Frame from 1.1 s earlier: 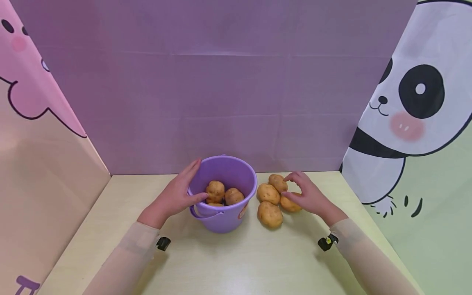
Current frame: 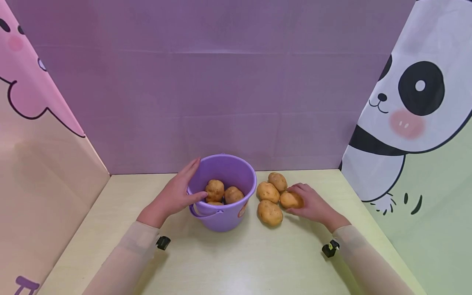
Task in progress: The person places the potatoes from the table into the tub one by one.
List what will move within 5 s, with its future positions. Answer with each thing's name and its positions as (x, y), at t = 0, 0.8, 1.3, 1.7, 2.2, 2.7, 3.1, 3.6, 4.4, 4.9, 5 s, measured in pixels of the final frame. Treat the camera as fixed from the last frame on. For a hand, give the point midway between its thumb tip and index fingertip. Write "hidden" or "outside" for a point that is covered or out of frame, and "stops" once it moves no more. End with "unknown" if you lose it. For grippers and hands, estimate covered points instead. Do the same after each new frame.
smooth oval yellow potato: (291, 201) (291, 202) (291, 200) (292, 196) (291, 192) (287, 184) (281, 178) (270, 172) (251, 169) (239, 171) (236, 172)
right hand: (279, 200) (277, 203) (278, 200) (277, 196) (277, 192) (272, 185) (266, 181) (256, 174) (238, 172) (226, 175) (224, 175)

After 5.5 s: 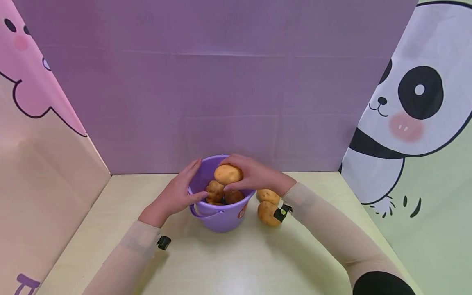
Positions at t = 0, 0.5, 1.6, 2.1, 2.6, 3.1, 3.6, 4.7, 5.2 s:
smooth oval yellow potato: (229, 175) (223, 177) (238, 198) stops
right hand: (216, 179) (211, 183) (211, 181) (215, 177) (237, 172) (257, 184) (259, 197) (257, 205) (256, 209)

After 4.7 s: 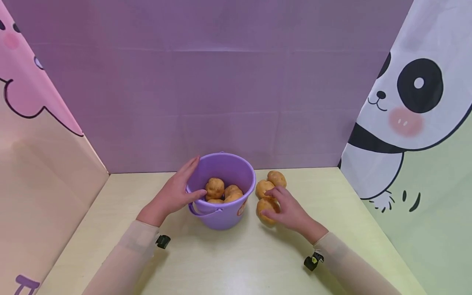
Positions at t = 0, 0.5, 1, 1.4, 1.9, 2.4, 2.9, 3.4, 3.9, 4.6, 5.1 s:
large yellow potato: (268, 211) (268, 211) (267, 212) (267, 212) (268, 210) (270, 202) (271, 196) (271, 190) (272, 185) (274, 176) (270, 171)
right hand: (256, 203) (255, 206) (253, 209) (253, 209) (254, 207) (256, 200) (256, 193) (256, 189) (258, 183) (259, 176) (256, 171)

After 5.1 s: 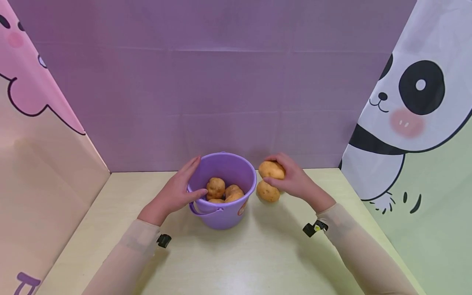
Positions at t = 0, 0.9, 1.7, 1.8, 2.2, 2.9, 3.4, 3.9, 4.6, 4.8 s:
large yellow potato: (271, 171) (258, 163) (240, 162) (238, 162) (229, 164) (217, 168) (213, 171) (210, 174) (212, 193) (212, 193)
right hand: (257, 171) (244, 164) (226, 163) (224, 163) (215, 166) (204, 169) (200, 172) (198, 174) (200, 170) (205, 169)

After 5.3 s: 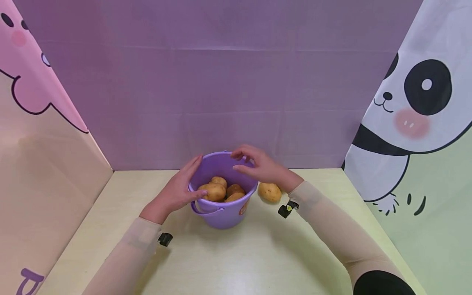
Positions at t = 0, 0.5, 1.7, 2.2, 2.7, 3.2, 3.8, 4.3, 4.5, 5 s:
small brownish potato: (282, 188) (282, 188) (282, 188) (282, 188) (278, 177) (277, 176) (277, 175) (279, 171) (280, 169) (277, 165)
right hand: (227, 163) (251, 163) (268, 168) (265, 169) (264, 172) (264, 173) (265, 172) (267, 169) (267, 168) (265, 165)

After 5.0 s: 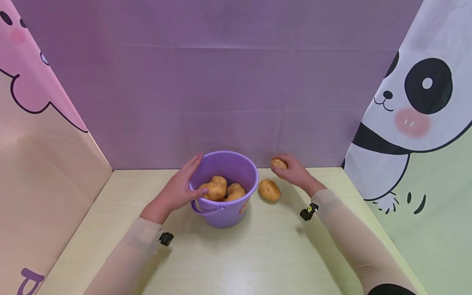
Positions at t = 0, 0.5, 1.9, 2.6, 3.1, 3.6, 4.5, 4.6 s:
small brownish potato: (280, 165) (276, 158) (248, 150) (236, 155) (230, 158) (227, 159) (230, 179) (230, 179)
right hand: (265, 164) (262, 157) (233, 151) (221, 156) (216, 159) stops

